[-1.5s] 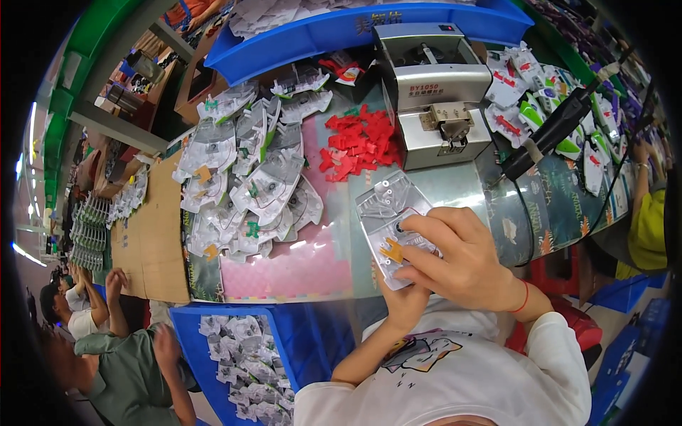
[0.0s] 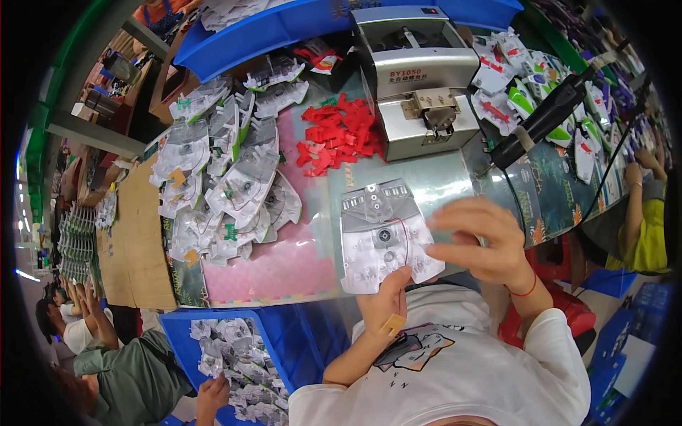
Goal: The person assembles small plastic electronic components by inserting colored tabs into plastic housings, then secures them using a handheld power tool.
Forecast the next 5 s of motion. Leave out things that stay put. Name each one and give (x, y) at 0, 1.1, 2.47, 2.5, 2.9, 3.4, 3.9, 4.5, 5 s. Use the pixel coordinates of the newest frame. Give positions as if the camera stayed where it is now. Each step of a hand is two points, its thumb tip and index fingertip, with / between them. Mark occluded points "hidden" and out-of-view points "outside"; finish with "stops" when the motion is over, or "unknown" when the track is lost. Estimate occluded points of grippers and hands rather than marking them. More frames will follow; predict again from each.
white and grey plastic housing: (384, 239) (362, 260) (313, 263) (312, 265) (313, 252) (350, 235) (341, 228) (286, 141) (279, 131)
small pile of red tabs: (338, 134) (333, 127) (354, 180) (355, 181) (361, 163) stops
left hand: (403, 270)/(380, 243) (380, 291)/(344, 263) (340, 292)/(310, 262) (337, 292)/(309, 262) (340, 276)/(306, 254) (377, 259)/(342, 231) (364, 253)/(353, 241) (357, 169)/(333, 151) (338, 190)/(306, 160)
right hand: (453, 243)/(435, 247) (320, 172)/(297, 153) (353, 158)/(329, 135) (353, 151)/(330, 125) (391, 144)/(347, 125) unknown

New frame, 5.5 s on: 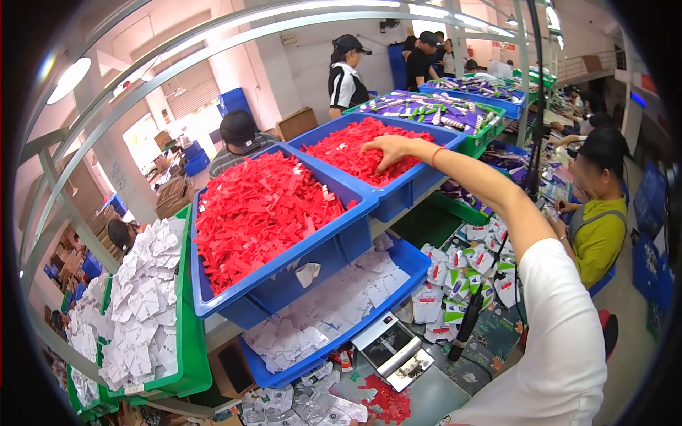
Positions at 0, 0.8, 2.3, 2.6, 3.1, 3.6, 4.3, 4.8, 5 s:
white and grey plastic housing: (339, 411) (338, 415) (346, 416) (355, 419) (345, 419) (348, 413) (350, 409) stops
handful of red tabs: hidden (379, 148) (393, 114) (426, 149) (442, 361) (438, 378) (435, 387) stops
left hand: (360, 419)/(354, 414) (362, 421)/(355, 417) (373, 425)/(369, 422) outside/(361, 422) outside/(351, 419) (373, 424)/(374, 420) (373, 423)/(371, 416) (378, 421)/(373, 418) (381, 422)/(374, 419)
right hand: (381, 175)/(361, 155) (369, 157)/(361, 135) (383, 101)/(384, 99) (422, 134)/(408, 128) (449, 357)/(439, 347) (431, 383)/(435, 369) (433, 387)/(432, 368) (441, 383)/(434, 377) (445, 382)/(436, 380)

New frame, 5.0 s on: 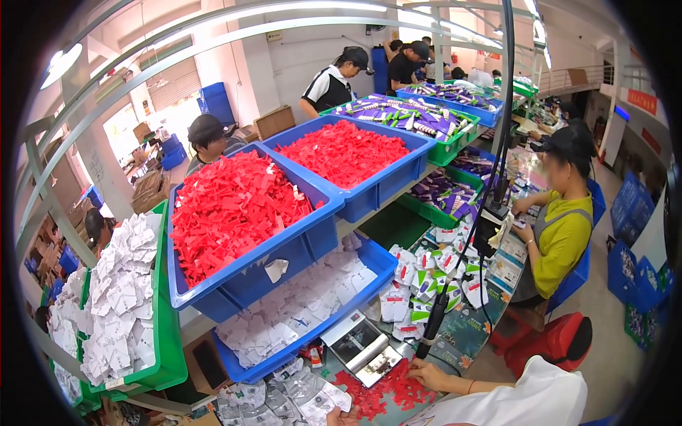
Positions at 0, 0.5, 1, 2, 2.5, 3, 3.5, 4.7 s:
white and grey plastic housing: (321, 399) (329, 395) (343, 394) (385, 424) (389, 413) (394, 413) (398, 415) outside
red plastic tab: hidden hidden hidden hidden hidden (408, 409) (406, 412) outside
left hand: (351, 417)/(344, 414) (360, 408)/(352, 404) (361, 409)/(367, 416) outside/(386, 422) (405, 420)/(385, 418) (412, 416)/(395, 416) (415, 418)/(401, 417) outside
right hand: (414, 380)/(405, 378) (410, 373)/(398, 371) (414, 371)/(404, 370) (426, 377)/(424, 376) (435, 388)/(433, 386) (424, 409)/(418, 409) (425, 415)/(418, 412) (427, 402)/(409, 406)

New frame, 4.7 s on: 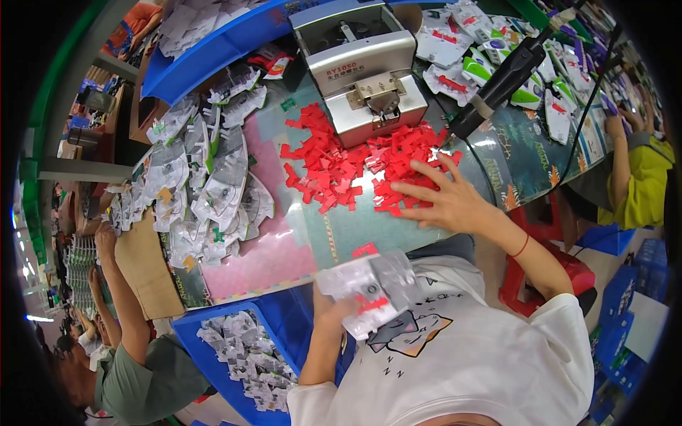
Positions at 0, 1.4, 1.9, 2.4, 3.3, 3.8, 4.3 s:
white and grey plastic housing: (372, 291) (384, 305) (379, 286) (403, 291) (402, 257) (394, 250) (374, 251)
handful of red tabs: (410, 162) (393, 172) stops
red plastic tab: (371, 304) (380, 317) (373, 300) (396, 304) (396, 270) (389, 264) (372, 264)
red plastic tab: hidden hidden (357, 271) (398, 279) (392, 243) (381, 239) (362, 241)
left hand: (351, 305)/(344, 265) (367, 317)/(376, 286) (358, 296)/(371, 258) (384, 299)/(396, 257) (383, 264)/(387, 231) (373, 261)/(377, 232) (354, 263)/(359, 234)
right hand: (426, 230)/(397, 217) (339, 200)/(343, 191) (371, 255)/(362, 251) (396, 278)/(386, 275) (375, 164)/(356, 159) (252, 2)/(244, 3) (214, 6)/outside

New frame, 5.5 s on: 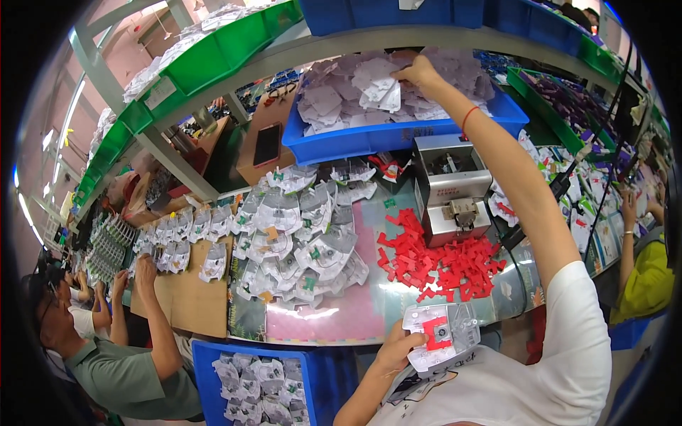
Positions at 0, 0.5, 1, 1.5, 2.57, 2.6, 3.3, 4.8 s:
white and grey plastic housing: (441, 334) (462, 345) (469, 345) (457, 324) (485, 310) (484, 310) (480, 312) (468, 309)
red plastic tab: (437, 343) (457, 356) (464, 355) (455, 332) (488, 319) (488, 320) (483, 322) hidden
red plastic tab: (434, 323) (457, 336) (463, 335) (453, 313) (481, 299) (480, 299) (478, 301) hidden
white plastic cover plate: (382, 92) (383, 261) (398, 253) (488, 302) (507, 300) (507, 300) (503, 304) (484, 303)
left hand: (425, 338)/(432, 319) (448, 350)/(458, 329) (454, 348)/(463, 329) (450, 326)/(457, 304) (478, 311)/(481, 299) (478, 310)/(481, 299) (478, 312)/(482, 304) (479, 316)/(471, 296)
right hand: (390, 76)/(392, 59) (403, 256)/(383, 227) (424, 249)/(421, 243) (502, 278)/(500, 276) (519, 297)/(519, 286) (520, 298)/(519, 287) (518, 305)/(515, 294) (489, 328)/(486, 285)

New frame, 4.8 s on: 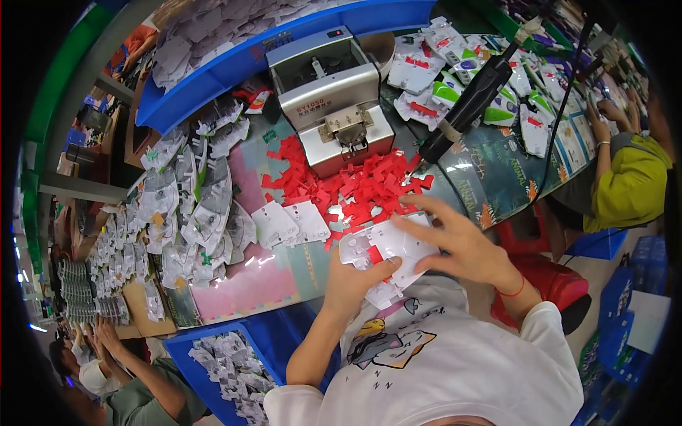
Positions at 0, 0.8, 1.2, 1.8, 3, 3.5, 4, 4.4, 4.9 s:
white and grey plastic housing: (382, 256) (359, 251) (341, 233) (341, 231) (354, 234) (369, 239) (378, 248) (376, 238) (356, 230)
white plastic cover plate: (403, 245) (375, 239) (353, 216) (352, 215) (367, 220) (383, 227) (397, 249) (393, 234) (367, 215)
black electric screwdriver: hidden (448, 84) (441, 40) (423, 70) (459, 81) (405, 67) (437, 150) (449, 141) (404, 44)
left hand: (399, 262)/(386, 234) (366, 257)/(354, 235) (351, 236)/(335, 220) (349, 235)/(337, 220) (364, 237)/(354, 217) (377, 242)/(367, 219) (385, 250)/(380, 224) (386, 244)/(379, 220) (366, 236)/(354, 217)
right hand: (416, 277)/(398, 223) (417, 119)/(429, 103) (351, 106)/(349, 89) (345, 157)/(345, 148) (357, 134)/(364, 128) (349, 156)/(355, 155) (367, 223)/(353, 196) (369, 199)/(372, 185) (337, 118)/(339, 115)

